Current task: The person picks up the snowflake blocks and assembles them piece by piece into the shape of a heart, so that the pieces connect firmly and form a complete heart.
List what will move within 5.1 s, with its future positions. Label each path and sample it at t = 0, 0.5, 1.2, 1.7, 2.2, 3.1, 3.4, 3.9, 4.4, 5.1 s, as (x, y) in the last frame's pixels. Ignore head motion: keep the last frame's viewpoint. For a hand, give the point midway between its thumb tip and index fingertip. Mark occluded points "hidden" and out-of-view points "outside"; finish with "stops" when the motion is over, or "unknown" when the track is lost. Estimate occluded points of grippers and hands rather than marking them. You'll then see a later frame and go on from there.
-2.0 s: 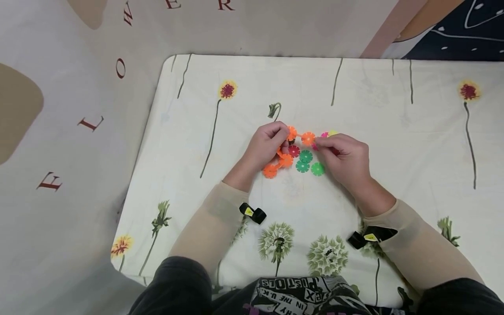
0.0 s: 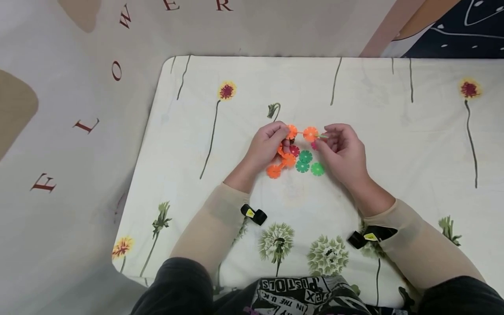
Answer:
teal green snowflake block: (306, 156) (306, 156) (308, 155) (313, 151) (328, 133) (329, 133) (329, 133) (329, 134) (327, 135) (323, 138)
right hand: (313, 137) (303, 150) (299, 153) (303, 150) (326, 128) (326, 127) (327, 127) (326, 126) (323, 128) (320, 132)

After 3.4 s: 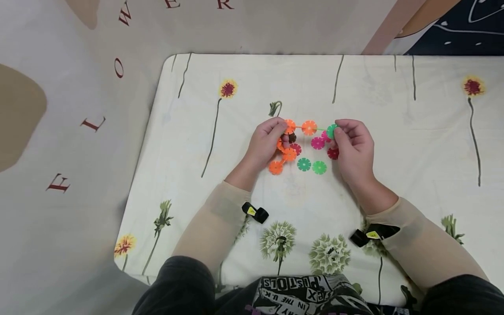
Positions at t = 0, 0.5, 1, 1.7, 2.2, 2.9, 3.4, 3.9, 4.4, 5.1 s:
orange snowflake block chain: (288, 142) (288, 142) (288, 143) (288, 143) (291, 132) (298, 119) (292, 114) (290, 112) (293, 114) (296, 115)
light green snowflake block: (321, 129) (322, 129) (321, 131) (318, 133) (331, 125) (335, 108) (318, 106) stops
teal green snowflake block: (332, 131) (332, 132) (329, 133) (325, 136) (339, 128) (345, 111) (322, 109) stops
light green snowflake block: (320, 167) (320, 167) (320, 167) (320, 167) (320, 167) (320, 167) (320, 167) (318, 167) (319, 162) (314, 148)
left hand: (281, 128) (281, 129) (281, 130) (281, 131) (287, 125) (293, 133) (289, 129) (287, 127) (283, 128) (288, 128)
right hand: (330, 125) (329, 124) (325, 126) (323, 130) (338, 121) (342, 118) (314, 141) (308, 163) (308, 162) (306, 149)

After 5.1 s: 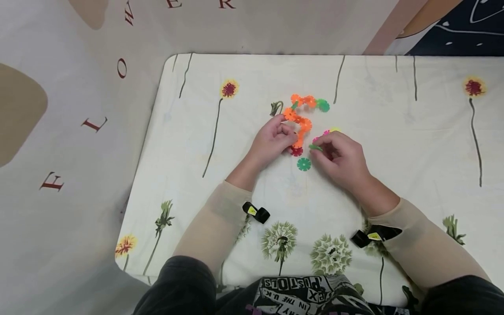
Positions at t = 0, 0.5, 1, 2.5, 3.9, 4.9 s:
light green snowflake block: (318, 102) (320, 103) (322, 102) (329, 99) (315, 87) (314, 86)
teal green snowflake block: (324, 106) (325, 105) (328, 104) (337, 101) (322, 88) (322, 86)
light green snowflake block: (316, 148) (312, 148) (313, 147) (310, 150) (307, 139) (308, 139)
teal green snowflake block: (304, 164) (304, 164) (304, 164) (304, 164) (311, 153) (319, 142)
right hand: (307, 149) (307, 151) (309, 151) (306, 154) (304, 153) (315, 138)

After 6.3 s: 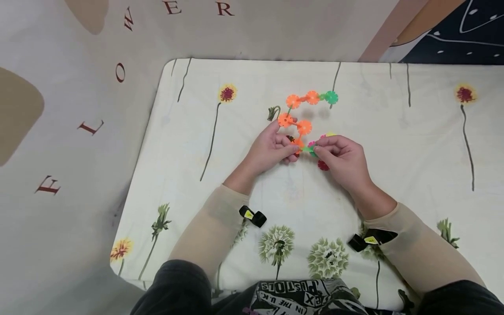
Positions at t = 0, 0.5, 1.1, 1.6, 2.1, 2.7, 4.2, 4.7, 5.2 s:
orange snowflake block chain: (294, 119) (285, 112) (282, 109) (281, 109) (283, 109) (285, 110) (299, 116) stops
light green snowflake block: (323, 96) (306, 84) (301, 81) (301, 82) (306, 86) (309, 88) (330, 104) stops
teal green snowflake block: (332, 97) (314, 83) (309, 81) (309, 81) (314, 86) (318, 89) (338, 106) stops
light green snowflake block: (306, 150) (303, 137) (299, 135) (298, 135) (298, 136) stops
teal green snowflake block: (313, 151) (312, 139) (308, 136) (308, 136) (307, 138) (307, 142) (300, 147) stops
yellow snowflake block: (331, 135) (331, 136) (331, 138) (326, 137) (324, 137) (321, 138) (310, 148) stops
left hand: (287, 140) (283, 130) (279, 128) (279, 128) (281, 129) (281, 126) (290, 132) stops
right hand: (310, 147) (316, 138) (320, 140) (319, 139) (316, 140) (310, 140) (300, 151) stops

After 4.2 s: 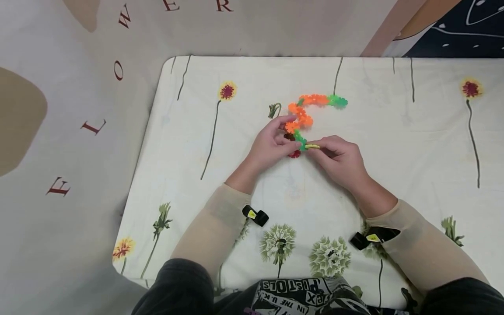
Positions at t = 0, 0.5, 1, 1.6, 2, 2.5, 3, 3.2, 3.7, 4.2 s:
light green snowflake block: (332, 101) (333, 101) (332, 100) (332, 100) (333, 99) (342, 106) (343, 108) (343, 109) (343, 116) (342, 117)
teal green snowflake block: (341, 102) (341, 101) (342, 102) (342, 101) (342, 102) (350, 110) (351, 112) (350, 113) (350, 122) (348, 124)
teal green snowflake block: (302, 144) (302, 143) (302, 144) (302, 143) (302, 143) (304, 144) (304, 146) (304, 147) (301, 140) (297, 135)
yellow snowflake block: (313, 146) (313, 147) (314, 146) (314, 147) (314, 145) (314, 147) (312, 149) (312, 151) (309, 144) (303, 140)

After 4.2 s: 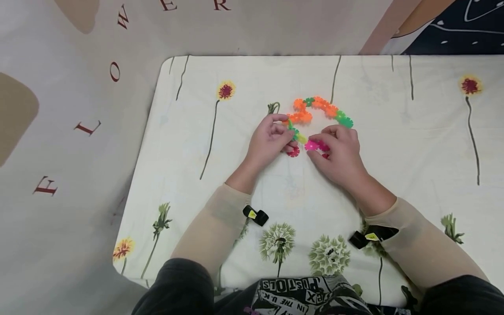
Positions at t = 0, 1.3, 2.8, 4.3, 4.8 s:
right hand: (305, 145) (303, 147) (300, 148) (318, 161) (312, 155)

